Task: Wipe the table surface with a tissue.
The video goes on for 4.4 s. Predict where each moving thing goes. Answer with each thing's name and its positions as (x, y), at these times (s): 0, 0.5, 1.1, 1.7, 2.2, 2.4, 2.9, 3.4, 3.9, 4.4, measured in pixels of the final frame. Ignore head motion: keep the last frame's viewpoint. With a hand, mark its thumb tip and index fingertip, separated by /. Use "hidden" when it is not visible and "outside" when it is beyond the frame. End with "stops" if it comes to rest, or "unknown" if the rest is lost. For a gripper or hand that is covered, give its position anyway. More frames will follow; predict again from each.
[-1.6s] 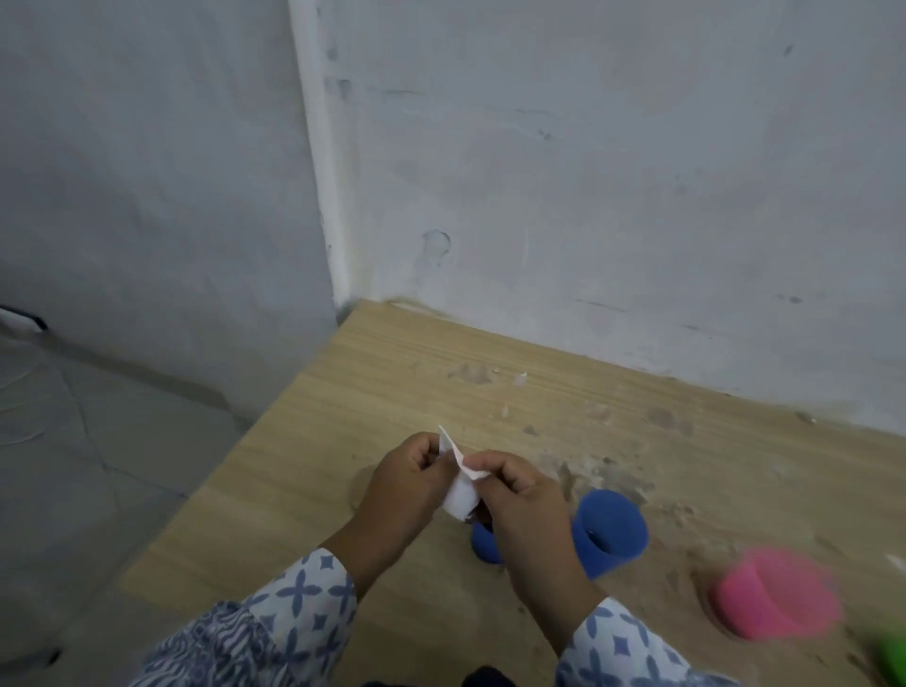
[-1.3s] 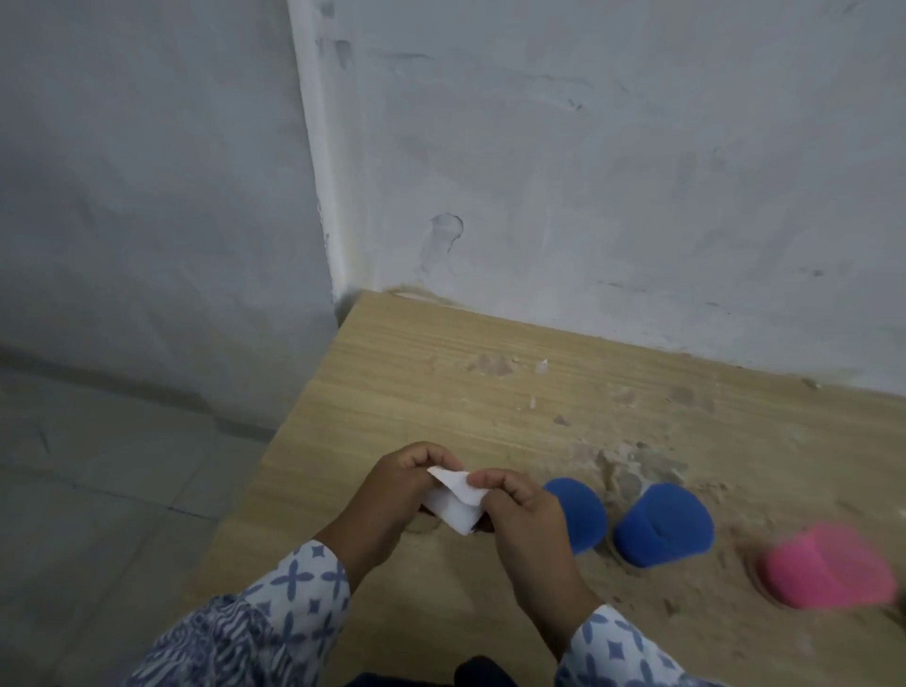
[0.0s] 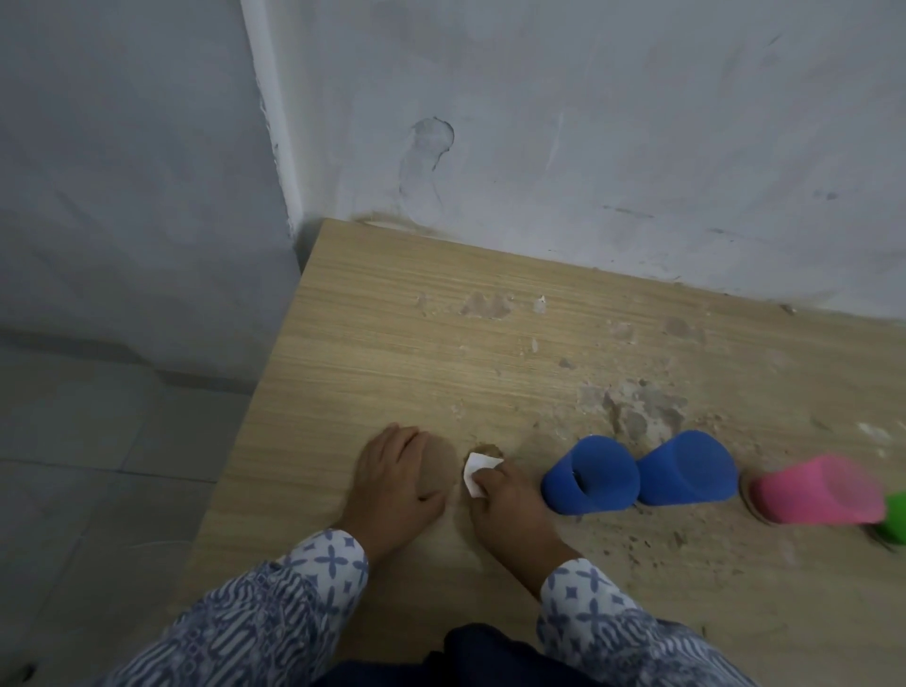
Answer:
white tissue: (480, 472) (472, 446) (469, 451) (474, 475) (478, 477) (483, 465) (490, 446) (479, 443) (482, 439) (477, 448)
left hand: (443, 490)/(423, 430) (439, 493)/(418, 446) (437, 489)/(417, 443) (436, 488)/(413, 443) (435, 490)/(413, 442) (437, 489)/(412, 440) (385, 455)/(377, 430) (376, 460)/(371, 429) stops
right hand: (479, 484)/(470, 475) (466, 466)/(465, 445) (467, 473)/(466, 470) (474, 485)/(466, 471) (481, 497)/(472, 489) (485, 478)/(475, 472) (490, 460)/(484, 445) (476, 461)/(468, 443) (487, 452)/(474, 452) (487, 447)/(475, 445)

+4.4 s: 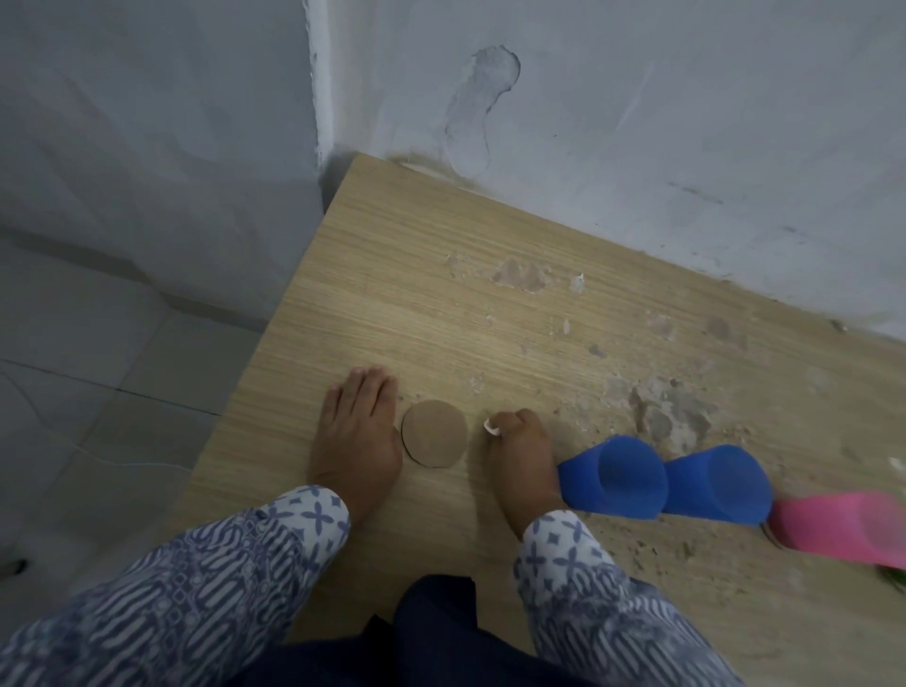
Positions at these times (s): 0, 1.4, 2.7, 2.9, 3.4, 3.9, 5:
white tissue: (491, 426) (484, 432) (490, 453) (496, 422) (496, 422) (497, 423) (485, 458)
right hand: (503, 427)/(490, 423) (489, 446)/(480, 442) (496, 455)/(483, 450) (508, 427)/(495, 422) (502, 427)/(489, 424) (502, 429)/(490, 426) (485, 463)/(477, 457)

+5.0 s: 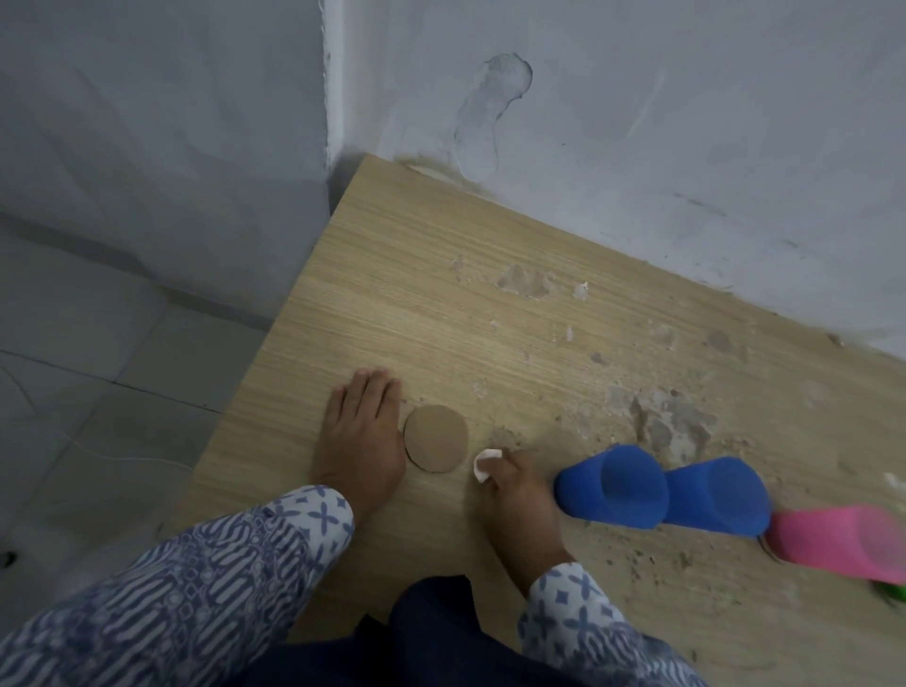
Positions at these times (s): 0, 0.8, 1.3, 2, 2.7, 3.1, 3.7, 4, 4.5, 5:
white tissue: (487, 463) (514, 423) (498, 432) (496, 457) (508, 452) (493, 432) (484, 461) (500, 458) (506, 448) (517, 422)
left hand: (391, 426)/(388, 394) (391, 424)/(387, 394) (392, 426)/(387, 394) (392, 427)/(388, 395) (392, 425)/(389, 395) (393, 426)/(389, 395) (392, 429)/(389, 397) (393, 430)/(390, 397) (387, 425)/(392, 383) (493, 411)/(511, 423)
right hand: (486, 468)/(479, 461) (518, 438)/(504, 430) (510, 443)/(492, 435) (508, 465)/(492, 457) (520, 462)/(508, 450) (510, 441)/(493, 434) (502, 480)/(481, 468) (516, 471)/(496, 459) (503, 440)/(495, 441) (508, 432)/(504, 413)

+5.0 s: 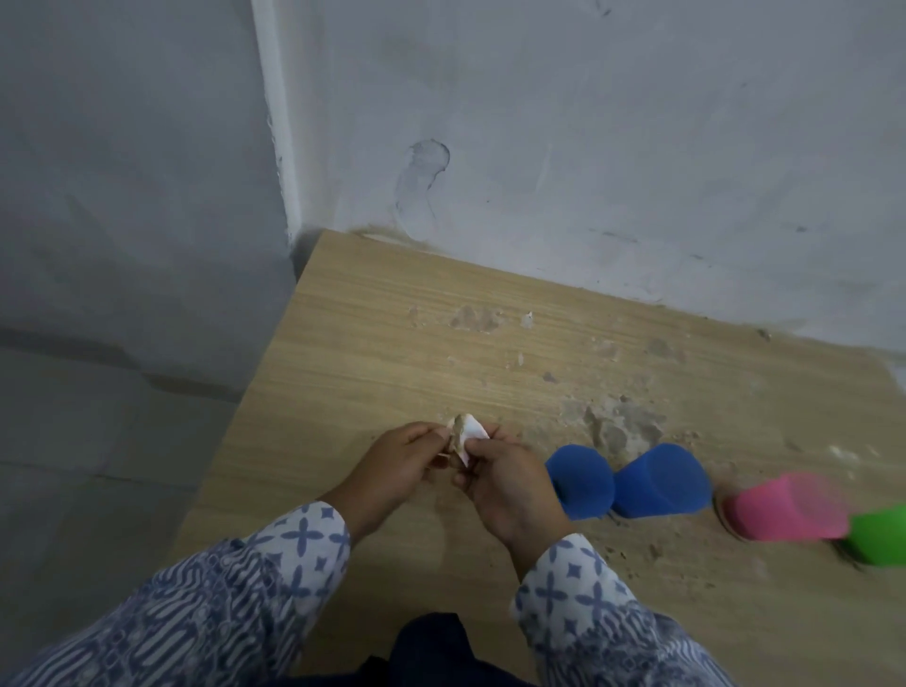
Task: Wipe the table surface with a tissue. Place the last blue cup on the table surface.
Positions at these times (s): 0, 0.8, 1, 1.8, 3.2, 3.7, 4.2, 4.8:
white tissue: (469, 436) (682, 456) (816, 499) outside outside hidden hidden hidden
left hand: (446, 429)/(464, 438) (652, 436)/(657, 448) (770, 477)/(778, 492) outside outside outside outside (800, 462)/(834, 461)
right hand: (463, 446)/(457, 430) (672, 461)/(676, 453) (814, 499)/(844, 507) outside outside outside outside (826, 474)/(832, 467)

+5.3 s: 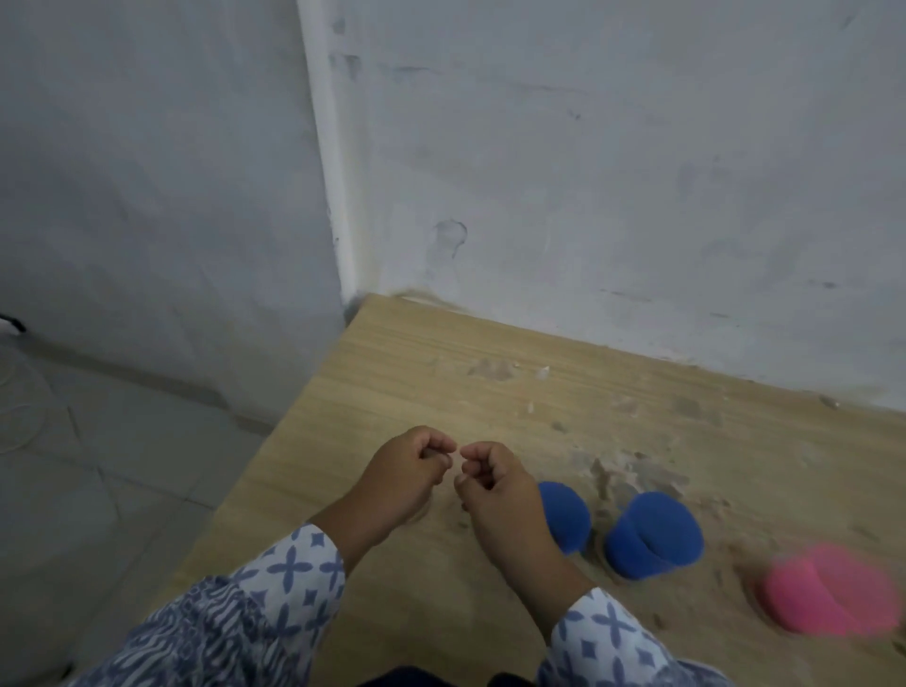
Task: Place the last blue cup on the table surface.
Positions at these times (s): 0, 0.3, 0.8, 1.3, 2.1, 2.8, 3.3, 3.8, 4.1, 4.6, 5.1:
blue plastic cup: (563, 517) (563, 517) (563, 517) (563, 517) (563, 517) (546, 521) (492, 479) (479, 480) stops
round brown coaster: (404, 494) (404, 494) (402, 494) (430, 501) (470, 508) hidden hidden hidden hidden hidden (450, 517)
left hand: (445, 456)/(458, 451) (390, 487)/(388, 449) (391, 525)/(397, 449) (423, 528)/(431, 460) (476, 547)/(474, 455) (543, 557)/(549, 486) (491, 517)/(494, 452) (478, 518)/(480, 455) (478, 518)/(480, 454) (478, 523)/(476, 448) (484, 449)/(482, 396)
right hand: (459, 474)/(456, 460) (420, 513)/(419, 505) (409, 523)/(417, 490) (424, 533)/(441, 504) (473, 582)/(472, 560) (535, 551)/(562, 522) (488, 515)/(509, 475) (473, 516)/(491, 474) (471, 516)/(493, 474) (476, 517)/(496, 475) (546, 480)/(563, 442)

